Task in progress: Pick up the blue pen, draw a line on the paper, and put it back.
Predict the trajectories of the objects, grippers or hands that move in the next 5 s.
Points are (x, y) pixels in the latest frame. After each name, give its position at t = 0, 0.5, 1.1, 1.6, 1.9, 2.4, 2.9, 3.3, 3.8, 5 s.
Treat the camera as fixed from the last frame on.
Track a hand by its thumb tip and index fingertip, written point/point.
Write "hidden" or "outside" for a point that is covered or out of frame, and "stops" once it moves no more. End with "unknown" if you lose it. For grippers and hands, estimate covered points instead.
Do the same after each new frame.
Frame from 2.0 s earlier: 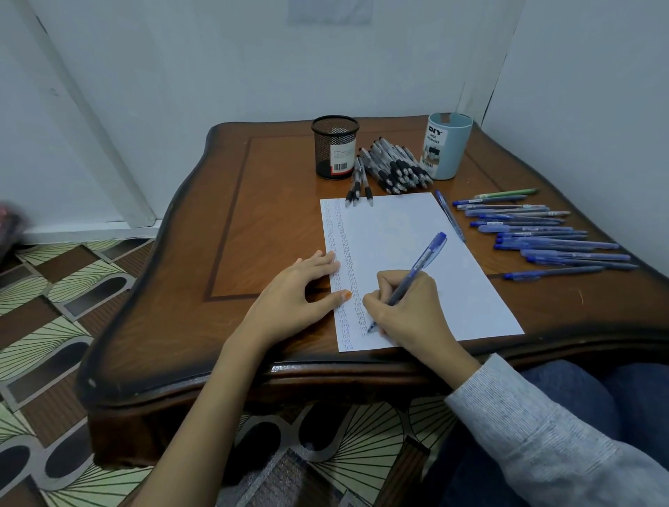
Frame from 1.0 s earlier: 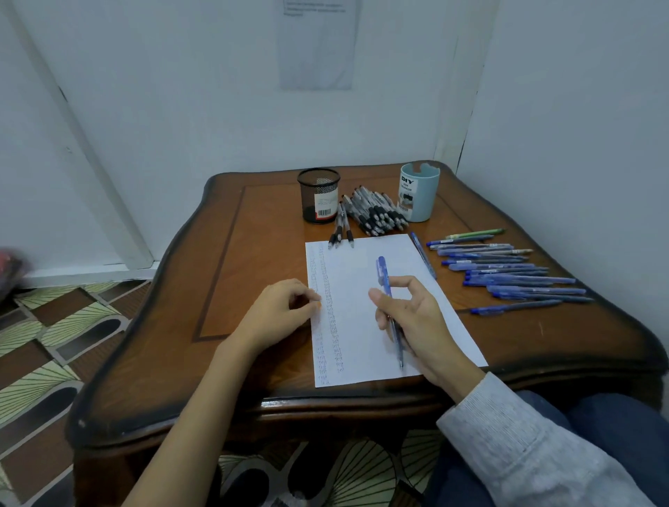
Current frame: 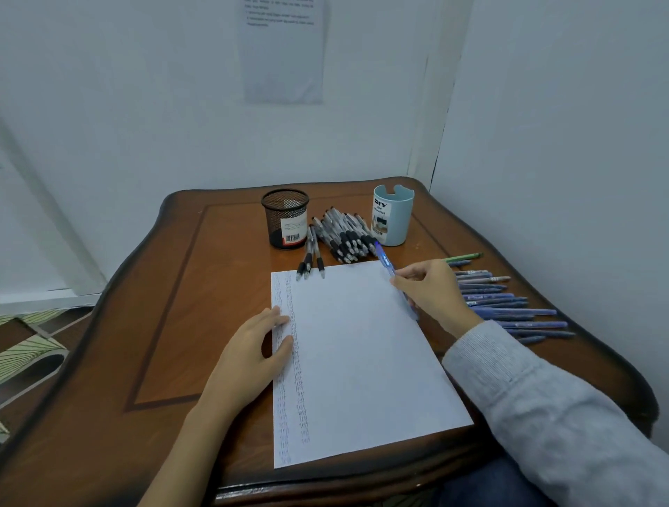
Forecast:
blue ballpoint pen: (394, 277) (390, 285) (376, 287) stops
green pen: (458, 258) (458, 258) (437, 262) (425, 244) (414, 264) (383, 323) (337, 380) (335, 383) (347, 369) outside
left hand: (291, 334)/(291, 310) (291, 334)/(291, 310) (303, 338)/(293, 307) (302, 340)/(295, 309) (301, 340)/(293, 310) (276, 342)/(281, 336) (286, 403)/(287, 350) (289, 399)/(286, 351) (285, 396)/(285, 358) outside
right hand: (392, 274)/(392, 272) (385, 276)/(389, 278) (440, 252)/(434, 249) (424, 246)/(425, 239) (399, 252)/(398, 254) (326, 308)/(342, 334) (313, 385)/(331, 413) (309, 390)/(325, 421) (307, 355)/(318, 391) outside

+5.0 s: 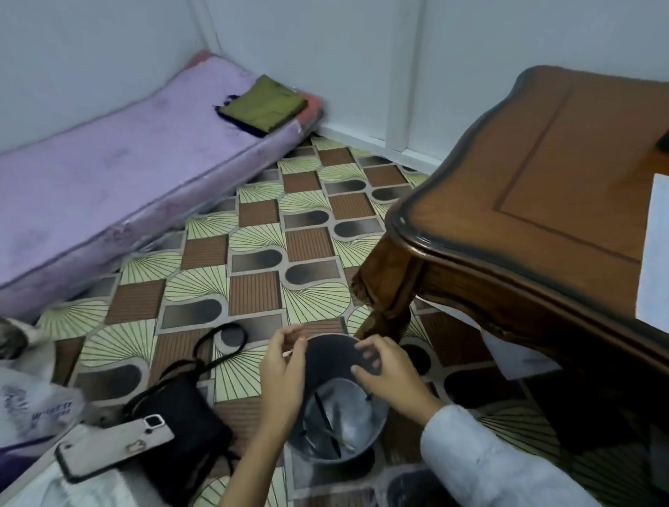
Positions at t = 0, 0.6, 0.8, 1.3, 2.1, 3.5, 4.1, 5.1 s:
left hand: (304, 335)/(309, 327) (351, 249)/(362, 239) (429, 211)/(445, 199) outside outside outside outside outside
right hand: (351, 363)/(354, 344) (406, 264)/(405, 263) (501, 208)/(497, 218) outside outside outside outside outside

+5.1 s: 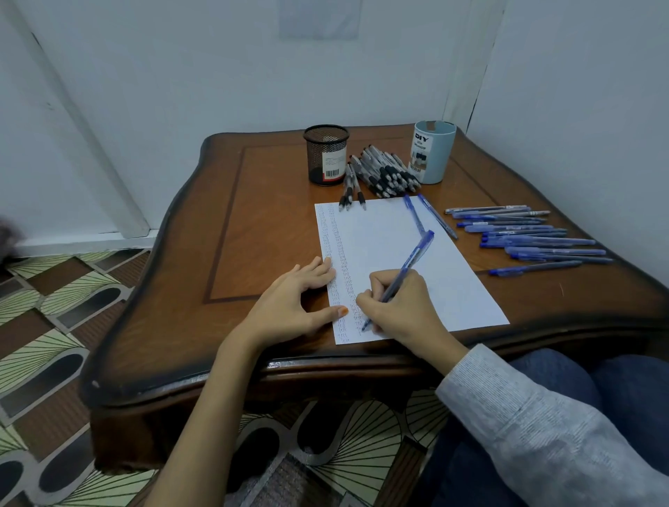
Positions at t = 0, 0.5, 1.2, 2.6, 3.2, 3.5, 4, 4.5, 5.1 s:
blue ballpoint pen: (399, 280) (400, 279) (408, 274) (402, 277) (410, 234) (430, 214) (426, 216) stops
left hand: (348, 310)/(338, 263) (349, 310)/(339, 264) (346, 309)/(337, 263) (328, 255)/(336, 248) (344, 254)/(342, 239) (346, 254)/(341, 236) (344, 254)/(340, 234) (363, 248)/(358, 239) (402, 245)/(393, 234)
right hand: (361, 294)/(378, 308) (364, 292)/(381, 307) (367, 287)/(387, 303) (392, 244)/(369, 242) (409, 229)/(393, 228) (427, 208)/(429, 212) (431, 206)/(431, 209) (499, 194)/(495, 193) (476, 203)/(473, 205)

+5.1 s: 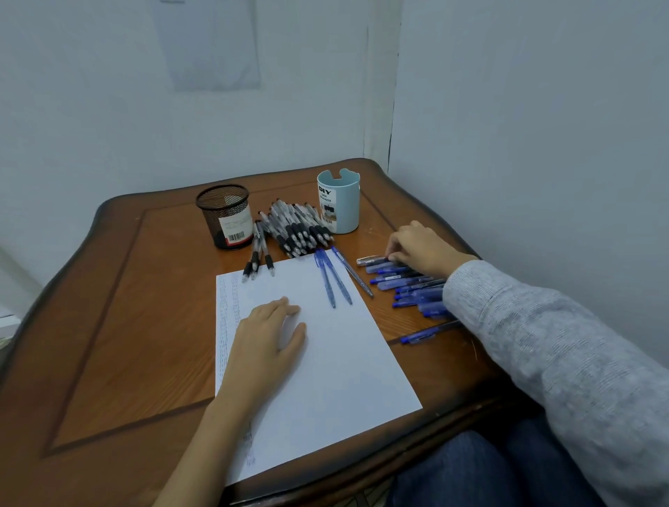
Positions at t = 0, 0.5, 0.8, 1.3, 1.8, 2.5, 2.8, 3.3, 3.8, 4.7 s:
clear-barrel pen: (389, 258) (357, 243) (330, 287) (320, 340) (314, 291) (275, 411) (281, 403) (276, 409) (287, 404) (282, 400)
clear pen cap: (367, 260) (321, 243) (289, 287) (274, 344) stops
left hand: (304, 324)/(300, 306) (297, 319)/(302, 313) (262, 314)/(272, 305) (235, 361)/(233, 339) (225, 366)/(229, 359) (227, 445)/(230, 358) (228, 454)/(230, 360) (228, 455)/(230, 362) (233, 446)/(230, 363) (234, 446)/(230, 362)
right hand: (388, 254)/(386, 255) (340, 239)/(339, 239) (304, 282)/(302, 268) (285, 342)/(310, 326) (311, 300)/(290, 278) (219, 384)/(260, 424) (261, 390)/(269, 429) (261, 399)/(269, 436) (266, 393)/(276, 429) (264, 394)/(274, 427)

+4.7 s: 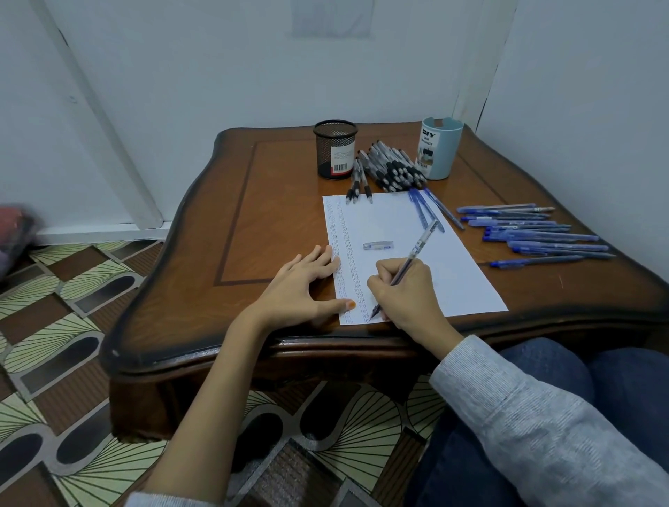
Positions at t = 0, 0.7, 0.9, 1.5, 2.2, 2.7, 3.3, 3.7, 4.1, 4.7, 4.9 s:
clear-barrel pen: (406, 267) (443, 232) (436, 227) (439, 223) (438, 222) (426, 228) (411, 241) (412, 237) (447, 209) (432, 194) (430, 196)
clear pen cap: (378, 246) (378, 246) (379, 245) (378, 231) (377, 232) (379, 234) (379, 238) (382, 234) (436, 191) (429, 187) (427, 190)
left hand: (354, 303)/(342, 254) (357, 254)/(348, 244) (378, 244)/(372, 228) (381, 233)/(380, 230) (376, 234)/(380, 229) (378, 235)/(383, 228) (379, 238)/(385, 228) (383, 232)/(387, 221) (374, 227)/(361, 210) stops
right hand: (375, 275)/(390, 291) (437, 208)/(430, 223) (439, 207)/(437, 204) (445, 213)/(462, 198) (442, 215)/(450, 204) (434, 219)/(441, 210) (417, 239)/(415, 232) (421, 238)/(422, 232) (454, 208)/(456, 208) (423, 198)/(431, 197) (415, 212)/(420, 205)

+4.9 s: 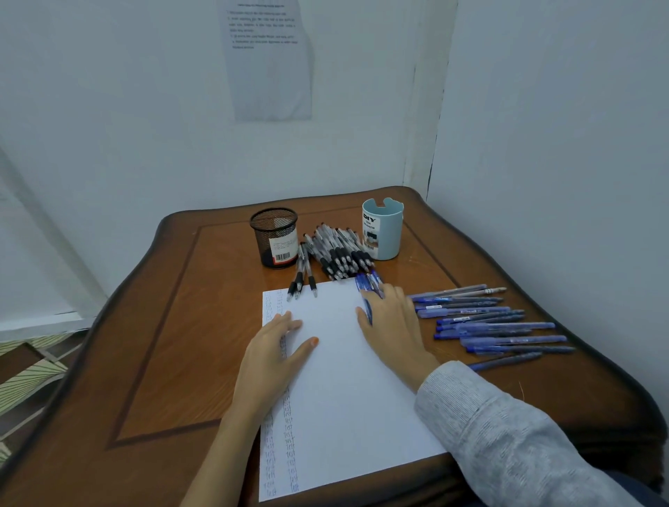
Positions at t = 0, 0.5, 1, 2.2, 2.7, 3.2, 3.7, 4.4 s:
blue ballpoint pen: (371, 287) (386, 292) (388, 301) stops
clear-barrel pen: (377, 283) (392, 290) (394, 301) stops
translucent blue pen: (447, 292) (447, 292) (439, 299) (361, 353) (350, 345) (351, 254) (305, 271) (316, 279)
translucent blue pen cap: (419, 297) (418, 298) (417, 299) (331, 340) (302, 337) (268, 304) (261, 305) (264, 315)
small bunch of black pens: (302, 272) (302, 272) (302, 272) (302, 272) (302, 272) (302, 272) (294, 260) (294, 262)
left hand: (315, 338)/(303, 317) (313, 339)/(303, 317) (313, 342)/(305, 321) (303, 344)/(302, 329) (296, 338)/(294, 327) (264, 304)/(263, 298) (260, 307)/(257, 296) (270, 314)/(273, 302)
right hand: (361, 306)/(367, 295) (388, 283)/(386, 281) (428, 288)/(422, 286) (335, 338)/(333, 324) (334, 336)/(326, 318) (350, 283)/(332, 253) (289, 278)/(281, 275) (312, 281)/(301, 273)

